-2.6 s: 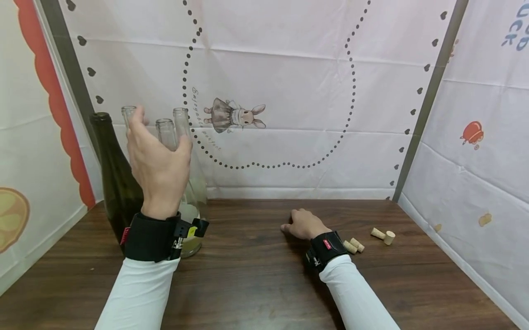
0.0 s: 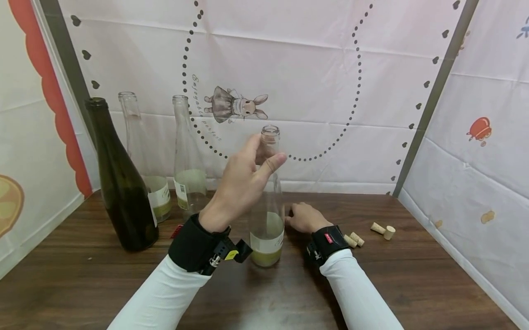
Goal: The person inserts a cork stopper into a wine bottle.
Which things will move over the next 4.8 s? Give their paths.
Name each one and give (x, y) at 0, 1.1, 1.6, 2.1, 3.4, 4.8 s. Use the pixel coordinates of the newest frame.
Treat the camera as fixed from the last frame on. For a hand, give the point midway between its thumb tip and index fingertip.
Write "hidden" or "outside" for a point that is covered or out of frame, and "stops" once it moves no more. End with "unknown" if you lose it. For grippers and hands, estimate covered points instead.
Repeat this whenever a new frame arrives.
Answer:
right hand: (276, 216) (275, 213) (274, 213) (290, 206) (334, 239) (313, 219)

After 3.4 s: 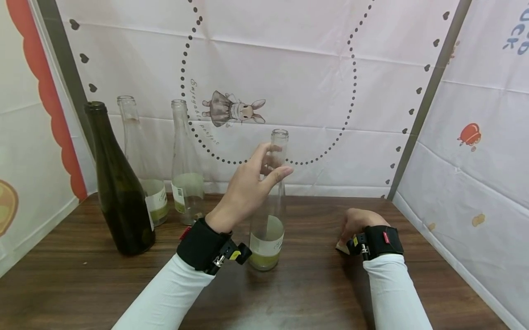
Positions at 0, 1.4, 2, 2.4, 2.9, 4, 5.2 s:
tan cork stopper: (342, 247) hidden hidden hidden hidden hidden (297, 124)
right hand: (331, 241) (310, 222) (299, 197) (294, 190) (292, 177) (284, 146) (289, 116)

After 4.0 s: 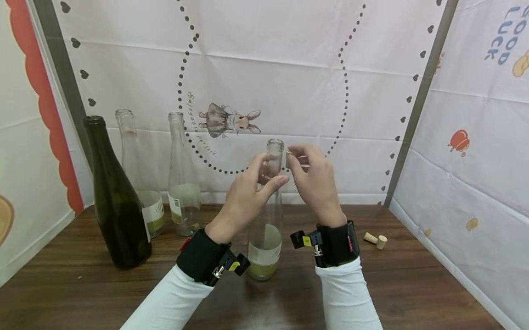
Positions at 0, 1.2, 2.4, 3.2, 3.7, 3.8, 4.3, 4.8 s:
tan cork stopper: hidden (289, 131) (280, 129) (277, 131) (275, 134) stops
right hand: (279, 154) (282, 125) (274, 124) (269, 127) (267, 129) (267, 130) (272, 126) (269, 127)

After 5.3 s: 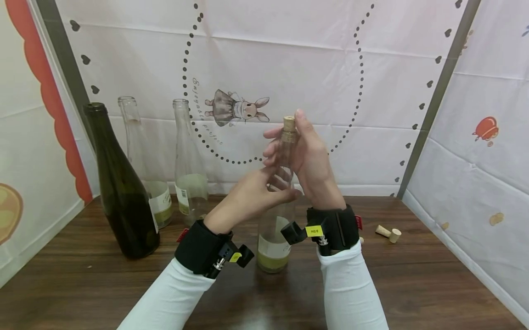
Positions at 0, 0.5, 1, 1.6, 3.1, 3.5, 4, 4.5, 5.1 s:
right hand: (273, 124) (276, 127) (278, 130) (278, 130) (279, 129) (277, 127) (272, 148) (272, 171) (270, 175)

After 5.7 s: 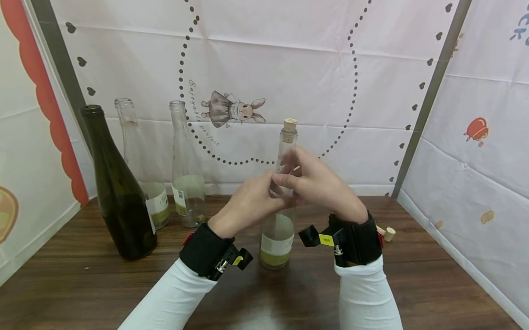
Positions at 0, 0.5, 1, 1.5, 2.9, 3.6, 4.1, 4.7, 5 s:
clear wine bottle with white and yellow-green label: (279, 205) (287, 197) (307, 184) (325, 176) (358, 168) (374, 168) (385, 168) (392, 171) (393, 172)
tan cork stopper: (290, 126) (302, 122) (325, 117) (353, 110) (387, 109) (397, 112) (409, 114) (416, 117) (416, 119)
left hand: (283, 191) (279, 181) (256, 164) (202, 133) (172, 135) stops
right hand: (267, 172) (276, 165) (298, 154) (325, 139) (359, 133) (375, 134) (388, 134) (396, 137) (397, 138)

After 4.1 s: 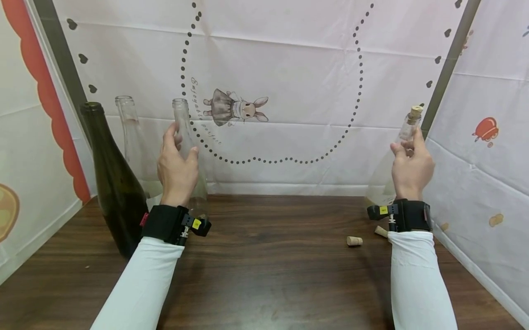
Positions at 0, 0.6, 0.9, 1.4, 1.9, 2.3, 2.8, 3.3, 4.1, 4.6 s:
clear wine bottle with white and yellow-green label: (390, 169) (397, 172) (399, 173) (400, 172) (406, 173) (409, 174) (410, 174) (414, 173) stops
tan cork stopper: (416, 113) (423, 117) (423, 118) (426, 117) (436, 118) (440, 117) stops
right hand: (394, 133) (402, 137) (403, 138) (404, 139) (409, 146) (412, 148) (411, 149) (424, 137) (343, 179) (335, 206)

